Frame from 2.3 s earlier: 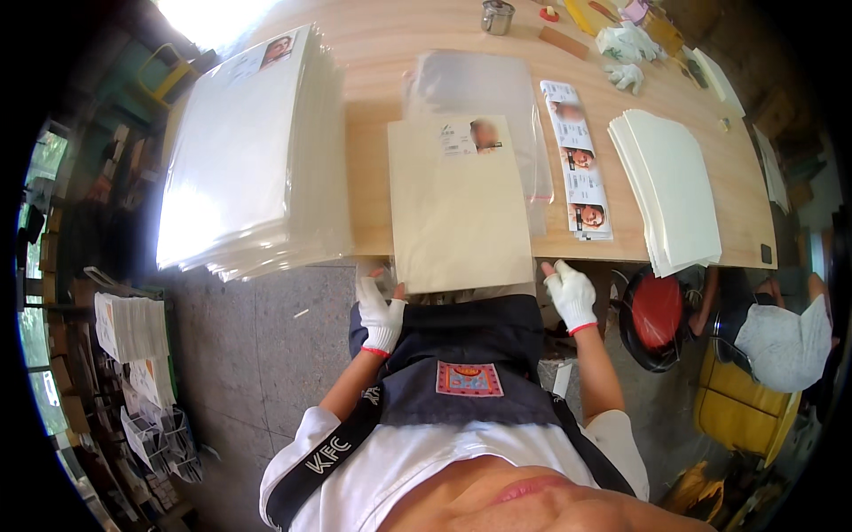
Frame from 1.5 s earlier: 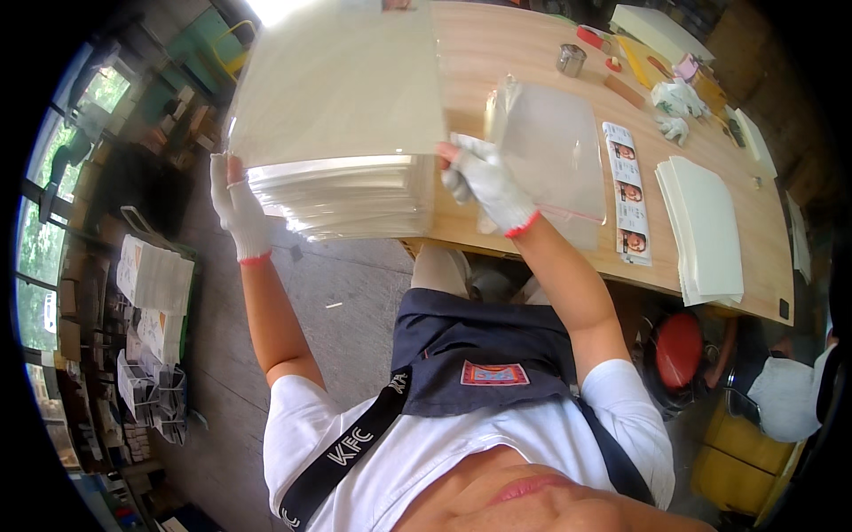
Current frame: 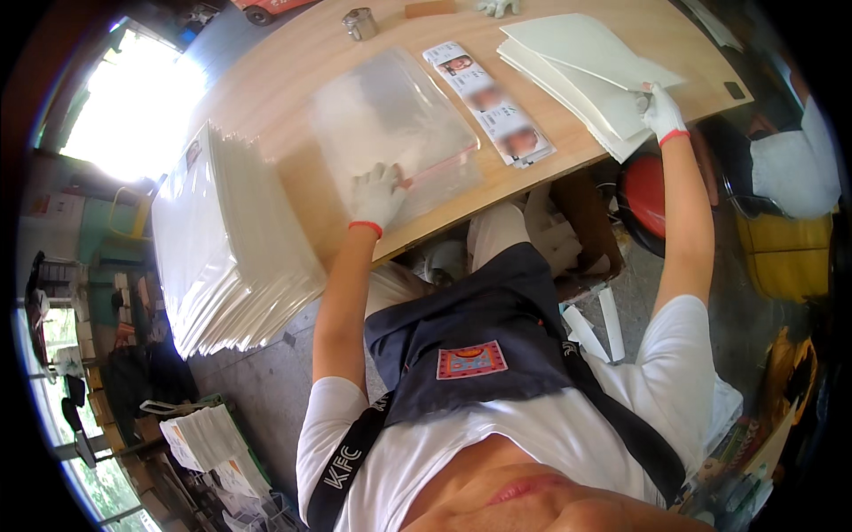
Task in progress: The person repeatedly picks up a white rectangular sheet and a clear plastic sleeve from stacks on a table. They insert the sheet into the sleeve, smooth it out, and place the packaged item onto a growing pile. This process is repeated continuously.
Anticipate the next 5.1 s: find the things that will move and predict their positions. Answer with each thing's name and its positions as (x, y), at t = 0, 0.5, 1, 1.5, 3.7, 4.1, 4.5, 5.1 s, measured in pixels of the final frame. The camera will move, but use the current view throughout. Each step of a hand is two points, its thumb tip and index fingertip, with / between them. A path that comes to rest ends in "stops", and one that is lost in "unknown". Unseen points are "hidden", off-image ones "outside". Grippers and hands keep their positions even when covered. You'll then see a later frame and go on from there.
white rectangular sheet: (596, 51) (516, 221) (506, 208) (475, 215) (405, 169) (399, 170) (404, 192) (397, 184)
clear plastic sleeve: (393, 133) (389, 127) (379, 129) (371, 126) (406, 173) (400, 174) (404, 192) (397, 184)
left hand: (401, 185)/(392, 170) (388, 192)/(385, 182) (371, 191)/(375, 179) (366, 211)/(365, 193) (392, 282)/(389, 272) (402, 270)/(397, 271) (374, 271)/(372, 277) (457, 239)/(456, 232)
right hand: (647, 83)/(643, 83) (629, 215)/(600, 200) (591, 251)/(579, 242) (545, 262)/(532, 263) (614, 240)/(616, 237) (501, 214)/(495, 197) (492, 193)/(500, 187) (528, 177)/(522, 151)

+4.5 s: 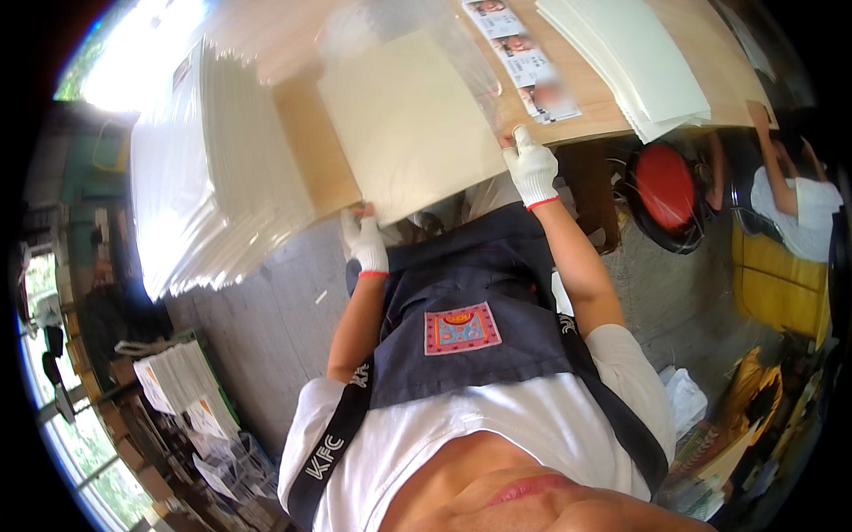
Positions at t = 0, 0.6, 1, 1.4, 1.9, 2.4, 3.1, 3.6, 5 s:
portrait label sticker: (541, 88) (541, 88) (543, 76) (545, 87) (546, 89) (541, 90) (539, 90) (541, 79) (392, 49)
left hand: (366, 207)/(363, 214) (463, 185)/(463, 178) (515, 141)/(514, 133) (518, 129)/(518, 128) (516, 128)/(520, 128) (520, 130)/(522, 132) (520, 131)/(522, 131) (518, 134)/(519, 135) (405, 78)/(395, 63)
right hand: (506, 143)/(516, 140) (546, 136)/(545, 109) (536, 121)/(537, 108) (537, 132)/(542, 128) (533, 130)/(535, 128) (535, 126)/(535, 126) (535, 125)/(535, 125) (548, 98)/(547, 105) (444, 62)/(432, 51)

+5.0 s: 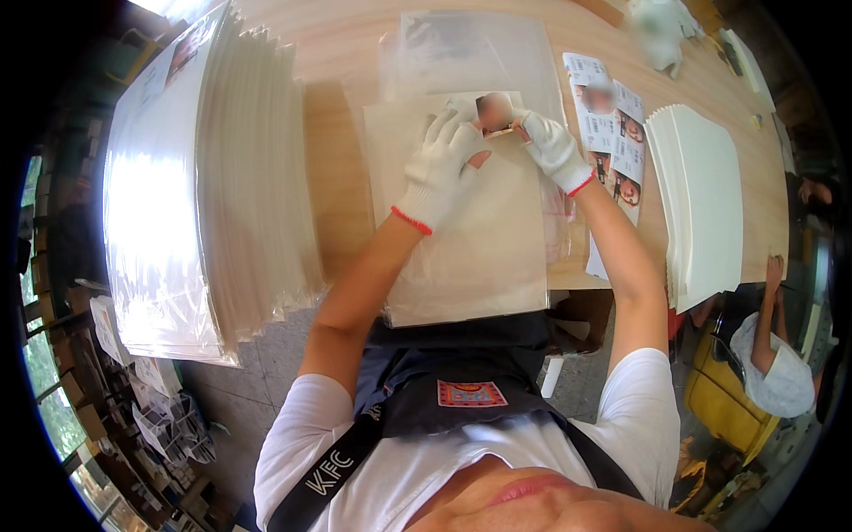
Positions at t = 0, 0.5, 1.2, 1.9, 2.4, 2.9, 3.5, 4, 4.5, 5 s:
white rectangular sheet: (463, 213) (463, 213) (463, 213) (342, 234) (149, 191) stops
clear plastic sleeve: (463, 213) (463, 213) (463, 213) (342, 234) (149, 191) stops
white rectangular sheet: (706, 199) (706, 199) (706, 199) (706, 199) (706, 199) (706, 199) (712, 187) (577, 297) (554, 273) (541, 297)
clear plastic sleeve: (473, 60) (473, 60) (473, 60) (473, 60) (473, 60) (473, 60) (473, 112) (465, 93) (462, 87) (470, 87)
portrait label sticker: (482, 113) (482, 118) (470, 129) (359, 44) (166, 66) stops
left hand: (479, 154)/(476, 129) (475, 153)/(450, 110) (430, 254)/(407, 218) (269, 401)/(255, 389) (145, 323)/(136, 305) (360, 310)/(360, 297) (474, 203)/(462, 180) (418, 181)/(425, 167) (410, 182)/(427, 164) (450, 200)/(450, 173)
right hand: (524, 140)/(518, 122) (528, 143)/(527, 125) (567, 230)/(573, 218) (498, 285)/(491, 292) (266, 281)/(293, 293) (694, 287)/(684, 288) (733, 254)/(729, 248) (661, 349)/(654, 318) (595, 342)/(590, 320) (572, 367)/(567, 341)

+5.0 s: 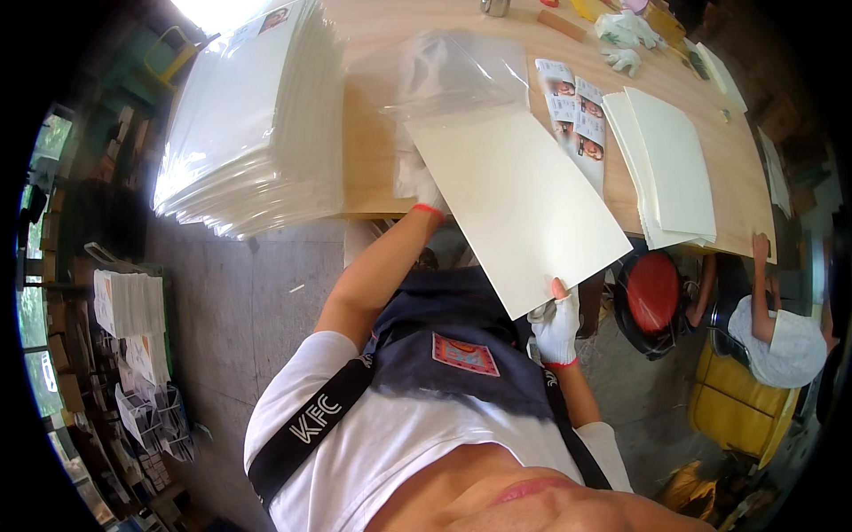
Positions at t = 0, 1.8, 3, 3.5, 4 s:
white rectangular sheet: (519, 202) (457, 145) (442, 153) stops
clear plastic sleeve: (463, 82) (457, 149) (442, 153) stops
strip of portrait labels: (591, 140) (591, 140) (591, 146) (579, 168) (554, 149)
portrait label sticker: (591, 140) (591, 140) (591, 140) (571, 159) (549, 141)
left hand: (447, 153)/(447, 137) (392, 243)/(393, 236) (451, 198)/(453, 193) (558, 183)/(556, 182) (557, 176)/(557, 168)
right hand: (559, 280)/(551, 261) (613, 297)/(614, 292) (574, 216)/(578, 196) (574, 224)/(580, 207) (576, 165)/(571, 169)

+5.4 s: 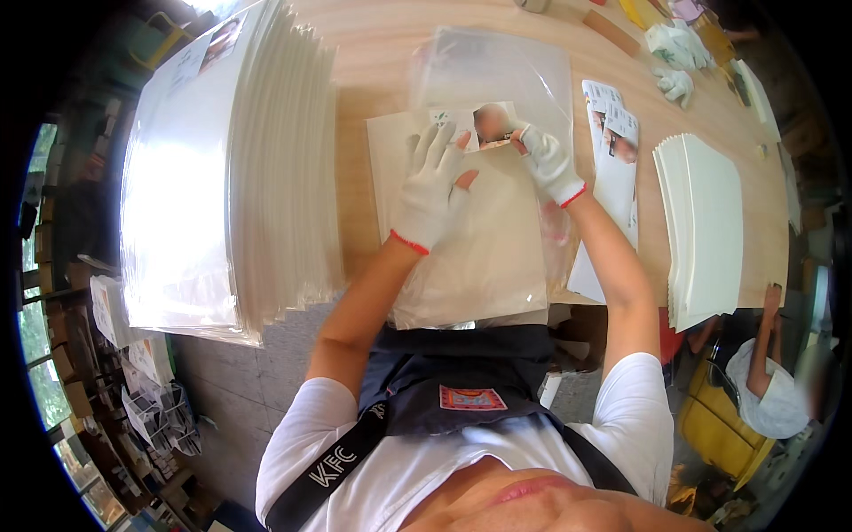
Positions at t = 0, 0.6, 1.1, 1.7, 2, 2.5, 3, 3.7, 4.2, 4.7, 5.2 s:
white rectangular sheet: (463, 219) (463, 219) (463, 219) (446, 245) (168, 183) (174, 169) stops
clear plastic sleeve: (463, 219) (463, 219) (463, 219) (446, 245) (168, 183) (174, 169) stops
white rectangular sheet: (711, 223) (711, 223) (711, 223) (711, 223) (711, 223) (711, 223) (714, 233) (710, 231) (733, 235) (553, 326) (555, 296)
clear plastic sleeve: (499, 77) (499, 77) (499, 77) (499, 77) (499, 77) (499, 77) (499, 77) (495, 146) (499, 139) (491, 137) (490, 125)
portrait label sticker: (477, 125) (466, 127) (473, 139) (322, 43) (218, 6) (220, 37) stops
left hand: (470, 174)/(466, 142) (467, 167)/(450, 127) (435, 255)/(413, 219) (361, 334)/(353, 327) (112, 312)/(104, 294) (214, 321)/(196, 315) (482, 255)/(488, 220) (457, 226)/(462, 207) (438, 219)/(448, 205) (436, 226)/(449, 211) (424, 220)/(448, 197)
right hand: (523, 152)/(515, 139) (470, 143)/(475, 127) (549, 220)/(552, 207) (527, 298)/(512, 301) (372, 215)/(365, 225) (473, 261)/(457, 260) (698, 302)/(686, 299) (704, 287)/(688, 294) (728, 283)/(727, 277) (637, 372)/(625, 354) (595, 372)/(591, 348)

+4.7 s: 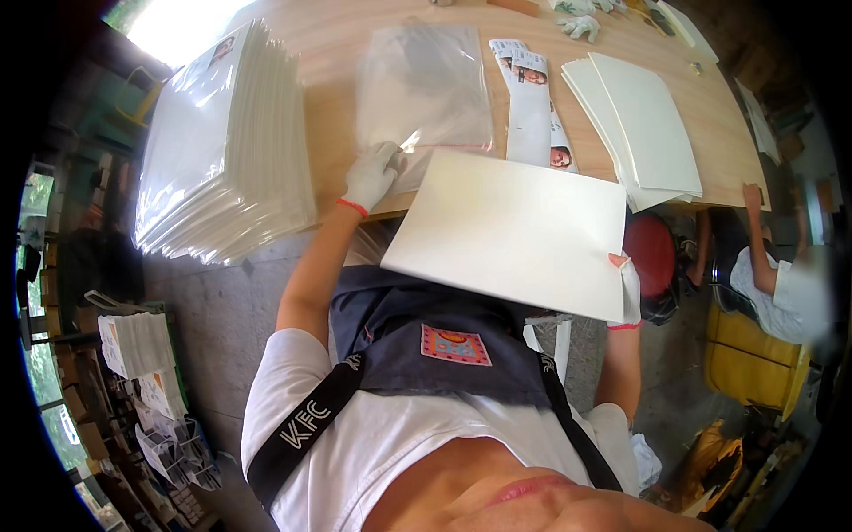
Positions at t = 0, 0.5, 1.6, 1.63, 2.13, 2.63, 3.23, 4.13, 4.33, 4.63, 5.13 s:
white rectangular sheet: (513, 233) (502, 199) (431, 129) (428, 130) (429, 129) (432, 141) (421, 160) stops
clear plastic sleeve: (423, 100) (417, 89) (429, 134) (426, 135) (427, 135) (431, 145) (420, 160) stops
strip of portrait labels: (530, 109) (530, 109) (530, 109) (530, 109) (530, 109) (530, 109) (530, 109) (530, 171) (531, 220) (545, 215) (567, 275)
left hand: (389, 168)/(397, 154) (378, 163)/(392, 141) (452, 232)/(460, 223) (450, 233)/(459, 224) (396, 232)/(403, 233) (376, 246)/(374, 233) (374, 230)/(368, 239) (519, 197)/(530, 230) (530, 201)/(531, 207) (544, 215)/(541, 199) (557, 241)/(560, 236)
right hand: (613, 256)/(595, 245) (565, 260)/(556, 244) (467, 197)/(453, 201) (462, 199)/(448, 205) (408, 239)/(412, 231) (602, 282)/(604, 279) (493, 203)/(506, 202) (578, 250)/(578, 235) (577, 312)/(576, 299) (592, 288)/(595, 273) (576, 244)/(581, 234)

